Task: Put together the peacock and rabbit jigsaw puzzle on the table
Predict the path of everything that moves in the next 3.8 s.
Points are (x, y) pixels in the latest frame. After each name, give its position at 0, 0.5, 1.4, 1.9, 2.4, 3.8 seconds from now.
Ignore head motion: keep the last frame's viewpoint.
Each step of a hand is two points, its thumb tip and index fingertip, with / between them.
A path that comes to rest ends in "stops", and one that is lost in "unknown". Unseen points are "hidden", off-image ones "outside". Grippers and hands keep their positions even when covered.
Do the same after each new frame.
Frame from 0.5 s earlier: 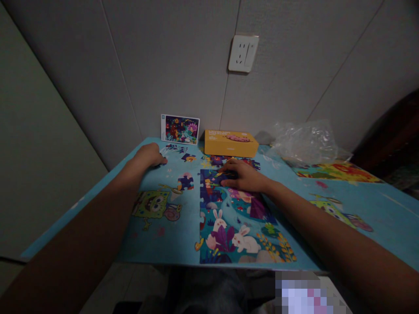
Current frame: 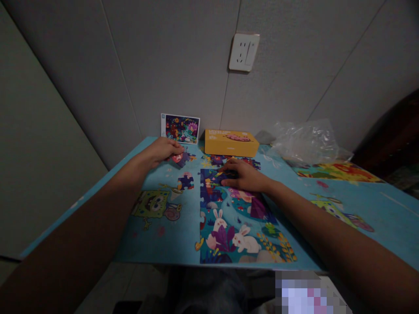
purple puzzle piece with red flower: (179, 158) (169, 166) stops
navy puzzle piece with orange shape: (191, 157) (191, 157) (191, 157) (188, 156) (189, 158) (215, 162)
left hand: (183, 152)/(181, 155) (173, 154)/(168, 144) (189, 155)/(185, 149) (193, 160)/(188, 152) (193, 160)/(192, 154) (213, 159)/(212, 158)

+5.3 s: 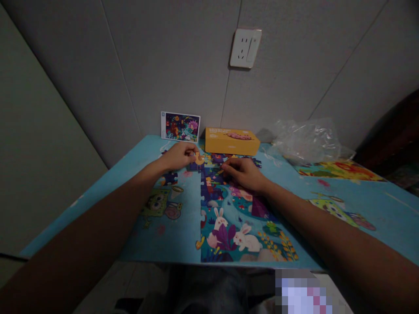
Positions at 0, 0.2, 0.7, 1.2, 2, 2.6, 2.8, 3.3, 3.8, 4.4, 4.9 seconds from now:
navy puzzle piece with orange shape: (198, 158) (197, 157) (197, 159) (193, 171) (194, 170) (193, 172) (192, 172) (192, 172) (193, 173) (192, 174) hidden
left hand: (195, 159)/(197, 159) (196, 157)/(196, 154) (194, 157)/(200, 151) (198, 165)/(202, 162) (197, 177)/(200, 169) (195, 177)/(197, 174) (195, 178)/(198, 174) (194, 176)/(198, 173) (194, 177)/(199, 173) (196, 169)/(204, 162) (204, 176)/(210, 168)

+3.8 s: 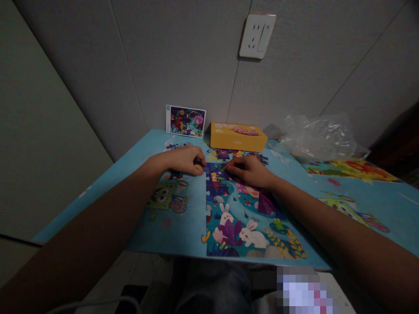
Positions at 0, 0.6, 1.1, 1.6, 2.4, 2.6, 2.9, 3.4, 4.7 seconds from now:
left hand: (199, 172)/(204, 168) (201, 164)/(209, 157) (209, 171)/(216, 163) (210, 171)/(217, 164) (207, 154)/(205, 162) (209, 154)/(204, 162) (212, 155)/(199, 164) (208, 145)/(202, 162) (165, 127)/(162, 130)
right hand: (226, 169)/(226, 173) (226, 169)/(226, 173) (226, 169)/(225, 173) (226, 169)/(225, 173) (226, 170)/(225, 173) (226, 170)/(225, 173) (226, 169)/(225, 173) (226, 170)/(225, 173) (246, 157)/(243, 158)

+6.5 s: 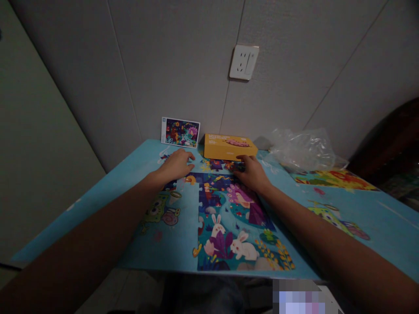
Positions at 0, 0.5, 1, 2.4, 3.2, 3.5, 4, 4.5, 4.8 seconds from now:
purple and teal puzzle piece: hidden hidden (237, 164) (216, 167) (184, 154) (183, 160) (181, 160) stops
yellow and orange puzzle piece: hidden hidden hidden hidden (231, 165) (230, 165) (233, 164) (218, 176) (220, 177)
left hand: (192, 165)/(193, 161) (194, 164)/(197, 160) (197, 168)/(201, 163) (210, 168)/(209, 169) (182, 157)/(181, 150) (180, 161)/(176, 155) (191, 160)/(194, 152) (212, 179)/(219, 169) (215, 176)/(222, 169)
right hand: (236, 170)/(238, 158) (238, 169)/(236, 155) (237, 167)/(234, 158) (224, 168)/(227, 168) (238, 166)/(238, 163) (233, 171)/(234, 167) (235, 165)/(233, 164) (222, 173)/(222, 166) (230, 164)/(228, 161)

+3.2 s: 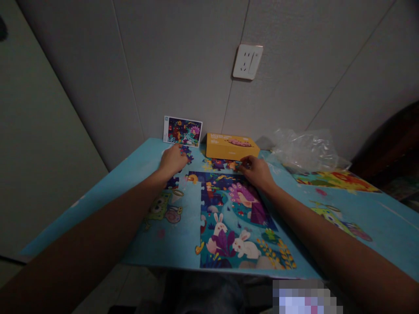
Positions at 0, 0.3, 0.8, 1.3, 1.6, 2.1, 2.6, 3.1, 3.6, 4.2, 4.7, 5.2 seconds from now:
yellow and orange puzzle piece: (232, 165) (232, 165) (235, 164) (220, 176) (222, 176) (194, 159) hidden hidden hidden (194, 162) stops
dark violet puzzle piece: hidden hidden hidden hidden hidden (245, 166) (223, 166) (220, 166) (197, 162) (187, 177) (190, 172) (186, 159)
left hand: (185, 156)/(183, 149) (183, 160)/(178, 154) (193, 160)/(196, 152) (214, 178)/(221, 168) (218, 176)/(224, 168) (188, 158)/(191, 154) (211, 165)/(212, 151) (210, 165)/(216, 153) (193, 157)/(199, 159) (184, 190)/(196, 170) (190, 183)/(189, 170) (188, 161)/(184, 160)
right hand: (240, 166)/(240, 163) (235, 170)/(236, 167) (237, 165)/(235, 163) (224, 172)/(224, 166) (232, 164)/(231, 161) (243, 169)/(246, 161) (226, 171)/(227, 153) (229, 167)/(227, 159) (243, 166)/(244, 162) (241, 168)/(243, 165) (243, 169)/(245, 162) (242, 170)/(249, 159)

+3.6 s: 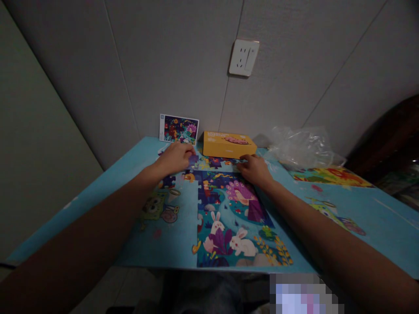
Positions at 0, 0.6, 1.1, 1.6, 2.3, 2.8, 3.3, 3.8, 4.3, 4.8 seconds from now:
dark violet puzzle piece: (193, 160) (183, 176) (186, 170) (182, 157) stops
reddish-brown puzzle piece: hidden hidden hidden (241, 164) (216, 172) (210, 170) (210, 167) (216, 165) (218, 170) (217, 185)
left hand: (190, 155)/(196, 157) (181, 189)/(193, 168) (187, 181)/(185, 169) (185, 160)/(181, 158) (212, 172)/(216, 167) (206, 168)/(209, 165) (204, 166)/(206, 164) (212, 172)/(215, 163) (214, 174)/(216, 166) (213, 191)/(214, 176)
right hand: (240, 164)/(241, 159) (239, 166)/(240, 162) (240, 166)/(242, 159) (239, 167)/(247, 156) (220, 165)/(221, 156) unknown

